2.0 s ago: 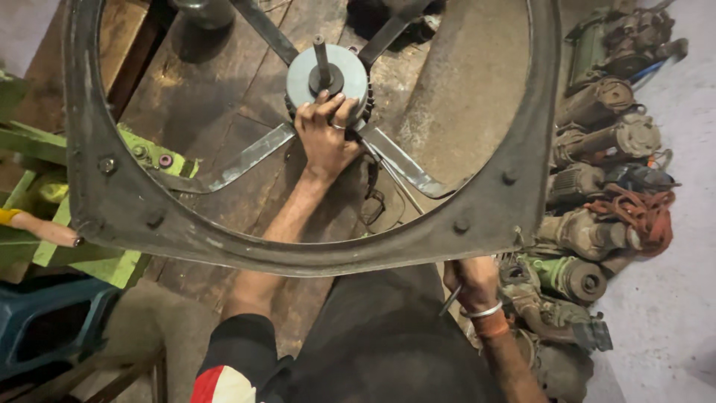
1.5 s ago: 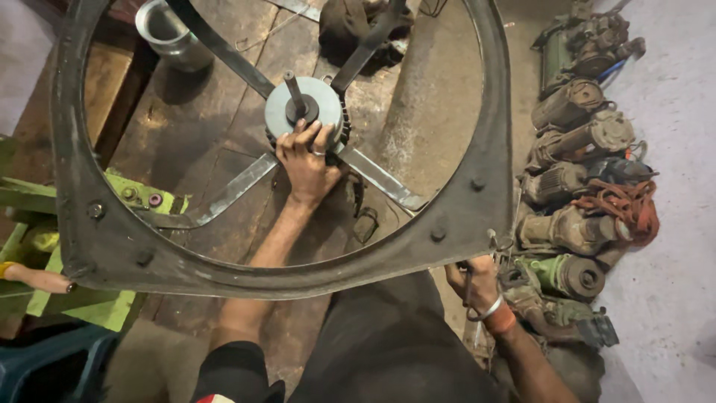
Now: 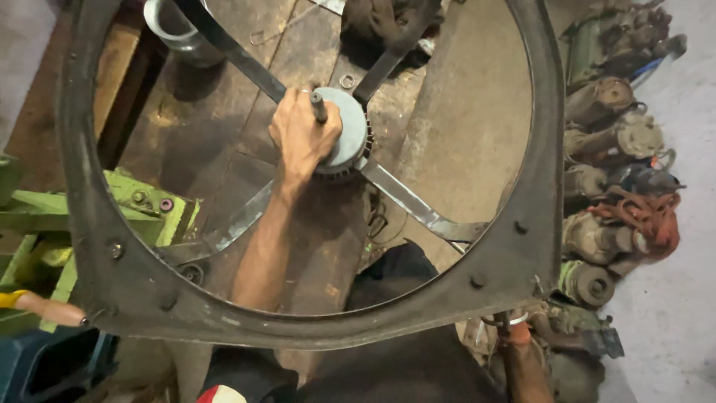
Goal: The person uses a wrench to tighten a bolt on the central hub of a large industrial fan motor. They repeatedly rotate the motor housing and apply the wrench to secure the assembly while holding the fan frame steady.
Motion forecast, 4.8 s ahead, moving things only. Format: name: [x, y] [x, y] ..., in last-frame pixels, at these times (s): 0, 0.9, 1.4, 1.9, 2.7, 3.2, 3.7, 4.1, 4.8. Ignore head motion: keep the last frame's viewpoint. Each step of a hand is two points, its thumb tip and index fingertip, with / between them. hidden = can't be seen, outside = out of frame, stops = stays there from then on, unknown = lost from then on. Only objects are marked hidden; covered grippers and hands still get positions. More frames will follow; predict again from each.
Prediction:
T-handle socket wrench: [455, 247] [442, 234] [433, 244] [441, 240] [461, 246] [467, 259] [443, 238] [436, 246] [450, 236]
left hand: [324, 104]/[315, 85] [357, 166]/[319, 118] [374, 177]/[353, 136] [348, 135]/[308, 103] [332, 106]/[322, 88] [333, 107]/[322, 88] [344, 117]/[306, 89] [375, 181]/[363, 160] [369, 184]/[365, 167]
right hand: [485, 287]/[487, 283] [472, 271]/[476, 269] [470, 284]/[475, 281] [479, 281]/[482, 277] [497, 281]/[495, 266] [511, 333]/[503, 318] [485, 288]/[494, 275] [470, 284]/[474, 283] [493, 274]/[492, 270]

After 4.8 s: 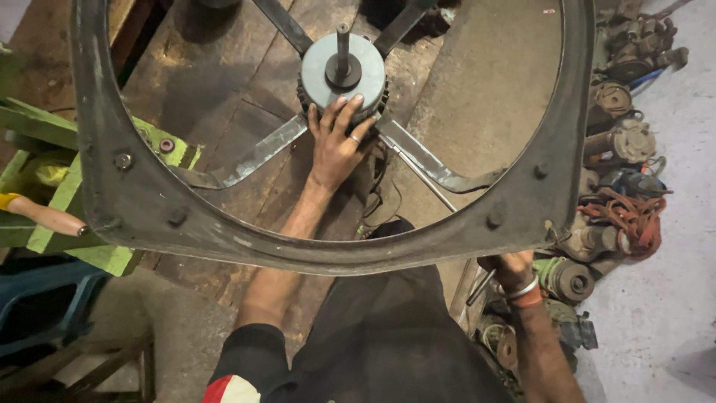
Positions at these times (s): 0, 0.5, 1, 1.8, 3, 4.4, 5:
T-handle socket wrench: [447, 204] [445, 201] [441, 199] [448, 200] [452, 207] [447, 209] [451, 219]
left hand: [375, 140]/[373, 120] [372, 140]/[375, 117] [371, 150]/[377, 116] [373, 148]/[380, 117] [372, 135]/[377, 115] [373, 31]/[333, 20] [351, 35]/[344, 22]
right hand: [487, 243]/[486, 238] [483, 244]/[477, 239] [493, 232]/[482, 238] [496, 246]/[485, 250] [505, 253]/[503, 250] [486, 241]/[489, 227] [478, 254]/[480, 241]

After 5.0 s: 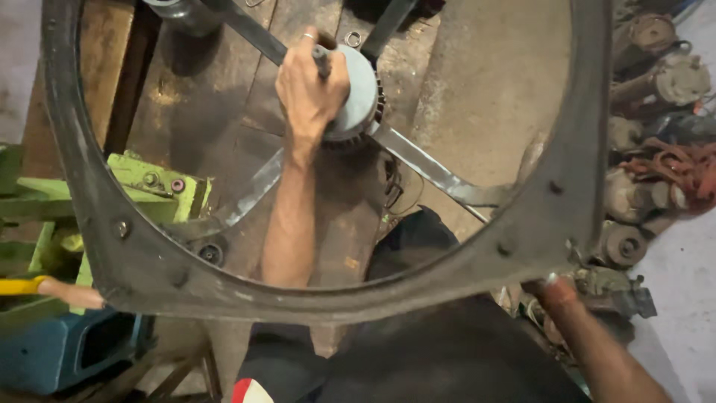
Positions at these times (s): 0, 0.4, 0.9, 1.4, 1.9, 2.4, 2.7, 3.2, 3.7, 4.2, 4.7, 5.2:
T-handle socket wrench: [473, 213] [450, 204] [466, 201] [465, 209] [475, 193] [491, 204] [510, 216] [465, 192] [454, 196] [459, 199] [453, 204] [472, 191]
left hand: [333, 53]/[323, 39] [380, 162]/[355, 104] [376, 151]/[363, 99] [353, 65]/[340, 46] [338, 63]/[325, 49] [337, 66]/[323, 50] [339, 63]/[324, 42] [349, 63]/[320, 46] [350, 65]/[316, 74] [349, 68]/[322, 69] [338, 77]/[329, 50] [358, 65]/[324, 59]
right hand: [507, 246]/[506, 232] [487, 256]/[489, 244] [496, 241]/[504, 223] [499, 237]/[510, 219] [517, 231]/[523, 216] [530, 244]/[531, 231] [534, 248]/[532, 236] [516, 243]/[515, 234] [497, 238]/[495, 235] [500, 237]/[499, 236] [498, 242]/[498, 237] [518, 219]/[534, 188]

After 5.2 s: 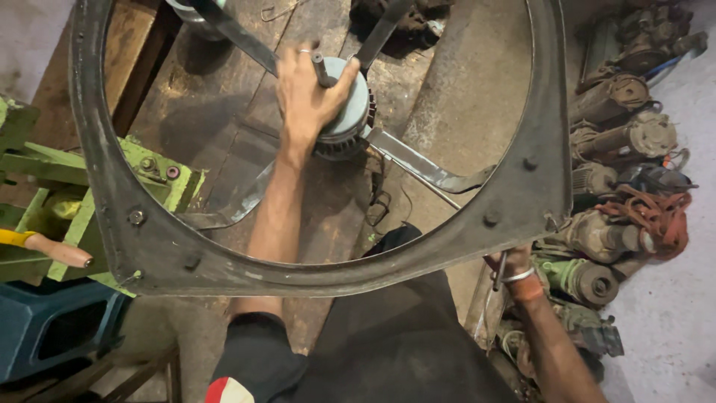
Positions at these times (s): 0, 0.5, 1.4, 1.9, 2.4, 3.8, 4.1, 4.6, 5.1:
T-handle socket wrench: [450, 201] [456, 206] [445, 205] [444, 207] [459, 218] [438, 213] [454, 211] [443, 222] [458, 222]
left hand: [352, 66]/[322, 59] [330, 71]/[327, 51] [337, 66]/[314, 49] [360, 140]/[355, 105] [356, 130]/[354, 105] [362, 138]/[352, 107] [357, 142]/[352, 108] [358, 136]/[350, 109] [373, 136]/[353, 105]
right hand: [490, 230]/[506, 202] [489, 237]/[510, 212] [478, 235]/[495, 213] [479, 234]/[493, 213] [480, 248]/[491, 230] [475, 253]/[482, 240] [485, 249]/[498, 228] [482, 257]/[489, 242] [486, 250]/[502, 235]

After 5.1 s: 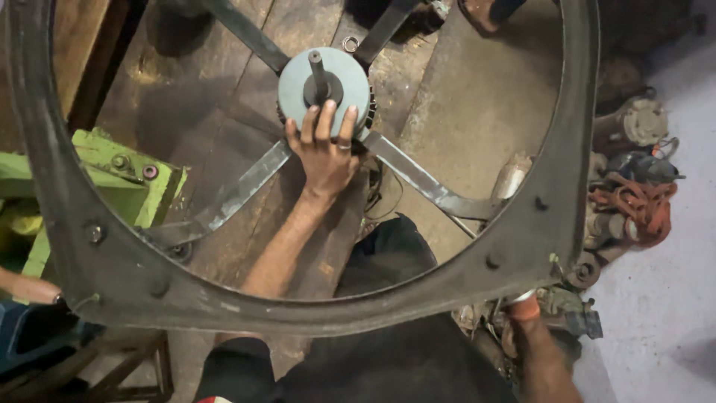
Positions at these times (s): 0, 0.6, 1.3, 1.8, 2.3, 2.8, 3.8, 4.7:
fan motor with square metal frame: [323, 90] [324, 81] [323, 83] [329, 86] [353, 101] [343, 94] [318, 83] [318, 91]
T-handle socket wrench: [462, 226] [482, 257] [449, 210] [513, 221] [495, 248] [472, 215] [427, 221] [441, 217]
left hand: [375, 141]/[353, 109] [352, 131]/[353, 115] [378, 133]/[346, 112] [388, 127]/[349, 117] [387, 150]/[358, 133] [363, 155]/[342, 133] [290, 140]/[268, 132] [377, 151]/[345, 106]
right hand: [490, 255]/[508, 241] [485, 268]/[500, 263] [502, 241]/[513, 248] [535, 261]/[537, 275] [516, 267]/[527, 282] [511, 257]/[520, 267] [475, 267]/[485, 270] [488, 260]/[487, 253]

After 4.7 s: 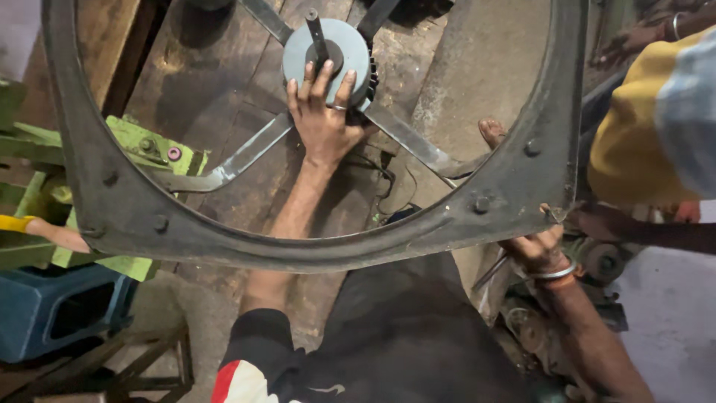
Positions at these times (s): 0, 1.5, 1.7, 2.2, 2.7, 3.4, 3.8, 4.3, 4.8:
T-handle socket wrench: [451, 185] [458, 180] [503, 253] [508, 258] [449, 190] [452, 183] [456, 182] [457, 193] [454, 188]
left hand: [385, 120]/[351, 72] [369, 114]/[352, 79] stops
right hand: [500, 225]/[498, 218] [509, 243]/[546, 200] [512, 231]/[534, 210] [518, 236]/[519, 218] [493, 230]/[494, 217] [511, 212]/[511, 207] [513, 244]/[530, 218] [496, 235]/[494, 224] [498, 246]/[506, 222]

